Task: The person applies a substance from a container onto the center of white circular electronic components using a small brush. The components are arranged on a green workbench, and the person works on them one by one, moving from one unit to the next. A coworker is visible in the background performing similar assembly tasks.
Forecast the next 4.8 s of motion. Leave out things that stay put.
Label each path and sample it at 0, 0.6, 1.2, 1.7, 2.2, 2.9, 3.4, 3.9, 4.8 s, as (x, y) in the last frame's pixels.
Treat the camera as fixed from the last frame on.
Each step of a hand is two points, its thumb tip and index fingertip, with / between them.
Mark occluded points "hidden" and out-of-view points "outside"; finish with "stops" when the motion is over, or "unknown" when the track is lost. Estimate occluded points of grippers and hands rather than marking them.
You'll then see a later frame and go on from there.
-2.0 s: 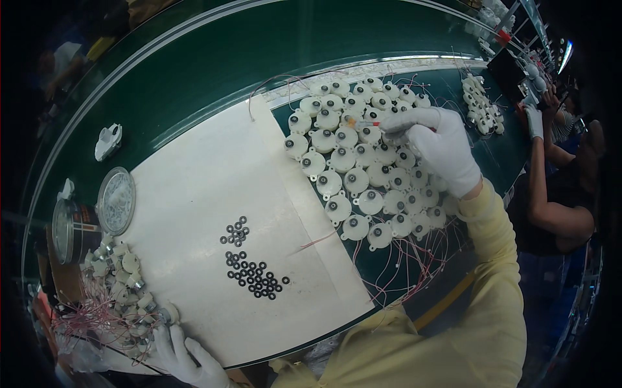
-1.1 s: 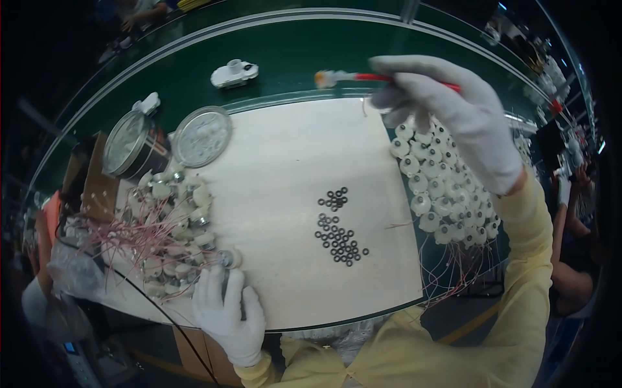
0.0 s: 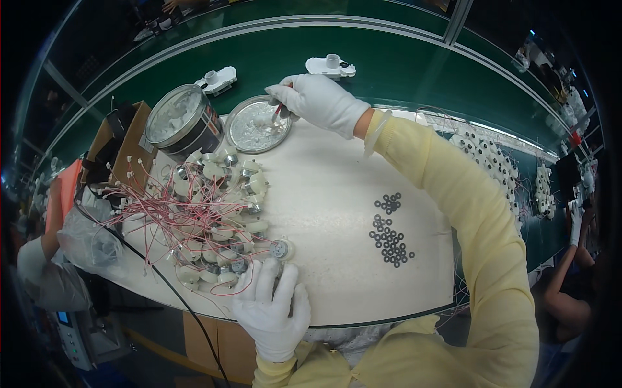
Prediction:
small red-handled brush: (281, 105) (484, 98) (492, 147) (490, 147) (489, 147) (490, 149) (493, 137) (495, 140) (501, 151)
left hand: (293, 289)/(293, 269) (291, 282)/(289, 266) (287, 283)/(282, 266) stops
right hand: (272, 92)/(278, 102) (509, 81)/(489, 91) (514, 138)/(502, 140) (510, 140)/(499, 142) (507, 139)/(495, 142) (508, 142)/(497, 145) (511, 129)/(500, 131) (512, 134)/(500, 135) (520, 145)/(508, 146)

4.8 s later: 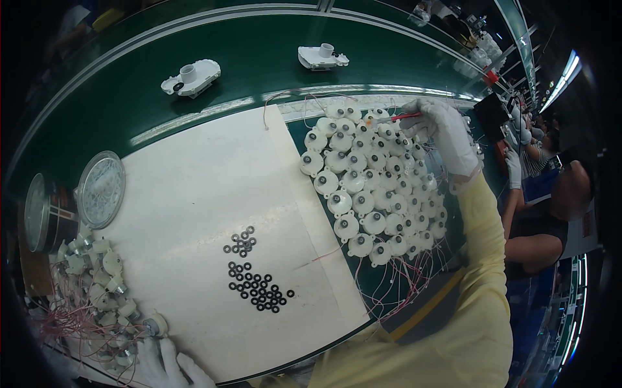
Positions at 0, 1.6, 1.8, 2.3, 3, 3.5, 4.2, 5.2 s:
small red-handled brush: (398, 117) (401, 153) (410, 153) (412, 149) (415, 143) (414, 144) (428, 109) (387, 122)
right hand: (424, 104)/(408, 109) (428, 140)/(411, 144) (434, 141)/(418, 145) (439, 139)/(422, 138) (440, 134)/(424, 135) (441, 134)/(424, 134) (427, 119)/(419, 106) (378, 149)/(387, 139)

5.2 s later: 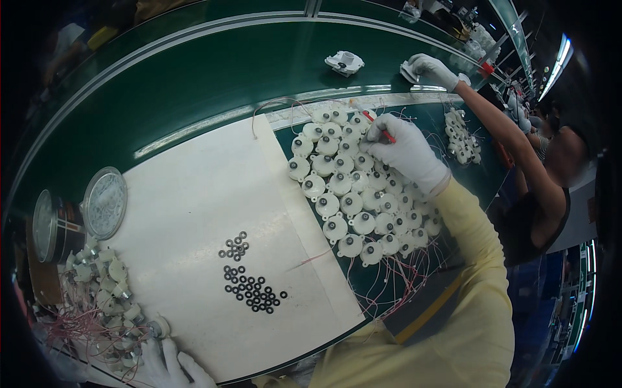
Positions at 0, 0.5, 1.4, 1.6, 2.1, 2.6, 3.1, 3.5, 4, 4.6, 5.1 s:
small red-handled brush: (373, 121) (411, 103) (407, 142) (404, 144) (405, 141) (424, 133) (388, 123) stops
right hand: (367, 149)/(375, 138) (395, 123)/(394, 109) (428, 136)/(408, 134) (426, 140)/(406, 137) (426, 137)/(407, 135) (447, 130)/(423, 122) (399, 125)/(385, 119) (399, 129)/(383, 122) (405, 129)/(391, 124) (404, 132)/(390, 121) (400, 131)/(385, 123)

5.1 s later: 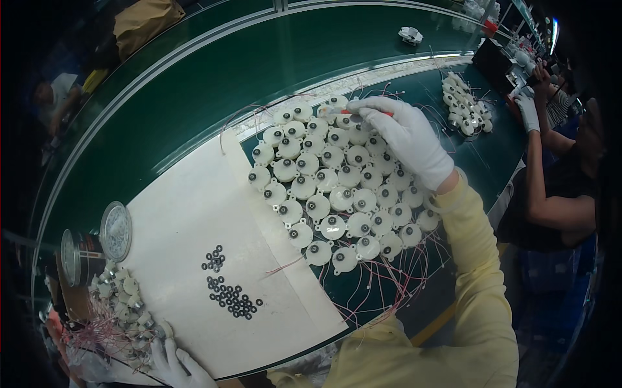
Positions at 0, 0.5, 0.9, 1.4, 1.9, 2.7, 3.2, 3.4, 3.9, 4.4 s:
small red-handled brush: (357, 112) (363, 110) (372, 97) (367, 102) (365, 103) (376, 102) (389, 100) (393, 103) (387, 105) (385, 106)
right hand: (369, 114)/(354, 108) (377, 109)/(361, 105) (381, 94)/(370, 90) (379, 97)/(368, 95) (376, 100)/(365, 96) (386, 98)/(375, 95) (399, 98)/(386, 95) (404, 100)/(391, 98) (398, 105)/(386, 100) (395, 111)/(383, 107)

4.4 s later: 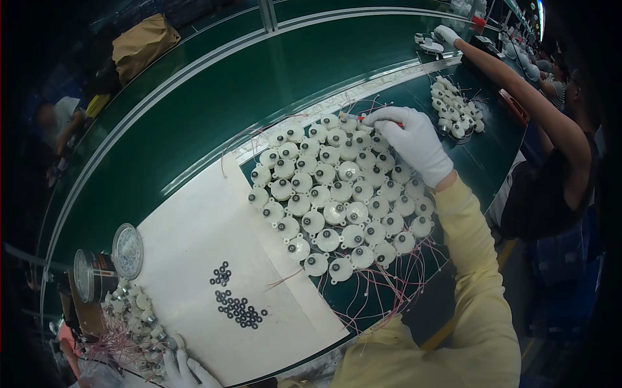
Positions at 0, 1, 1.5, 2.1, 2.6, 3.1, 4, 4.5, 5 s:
small red-handled brush: (371, 120) (373, 118) (373, 116) (379, 113) (371, 128) (367, 132) (366, 133) (380, 130) (377, 134)
right hand: (380, 124)/(369, 121) (392, 106)/(378, 112) (391, 104)/(377, 112) (398, 104)/(382, 108) (394, 125)/(374, 123) (390, 130)/(371, 130) (390, 129)/(373, 131) (405, 122)/(387, 125) (398, 126)/(382, 131)

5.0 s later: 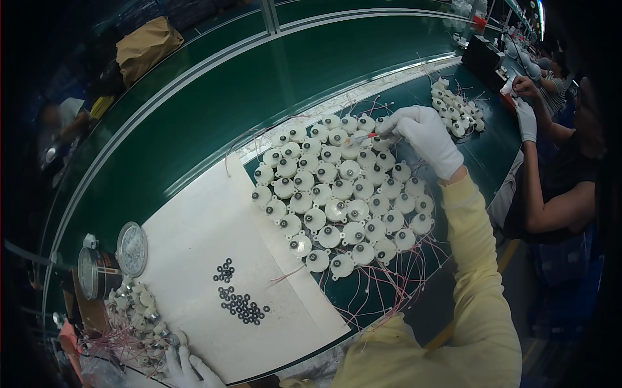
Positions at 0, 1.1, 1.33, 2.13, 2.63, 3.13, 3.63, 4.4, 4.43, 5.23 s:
small red-handled brush: (377, 134) (385, 99) (387, 93) (393, 123) (390, 125) (390, 124) (399, 116) (393, 92) (393, 92) (391, 103)
right hand: (398, 126)/(382, 131) (406, 109)/(390, 100) (409, 96)/(393, 90) (403, 99)/(398, 113) (397, 105)/(394, 119) (397, 102)/(394, 117) (409, 92)/(402, 106) (408, 89)/(396, 84) (407, 90)/(396, 84) (400, 94)/(391, 94)

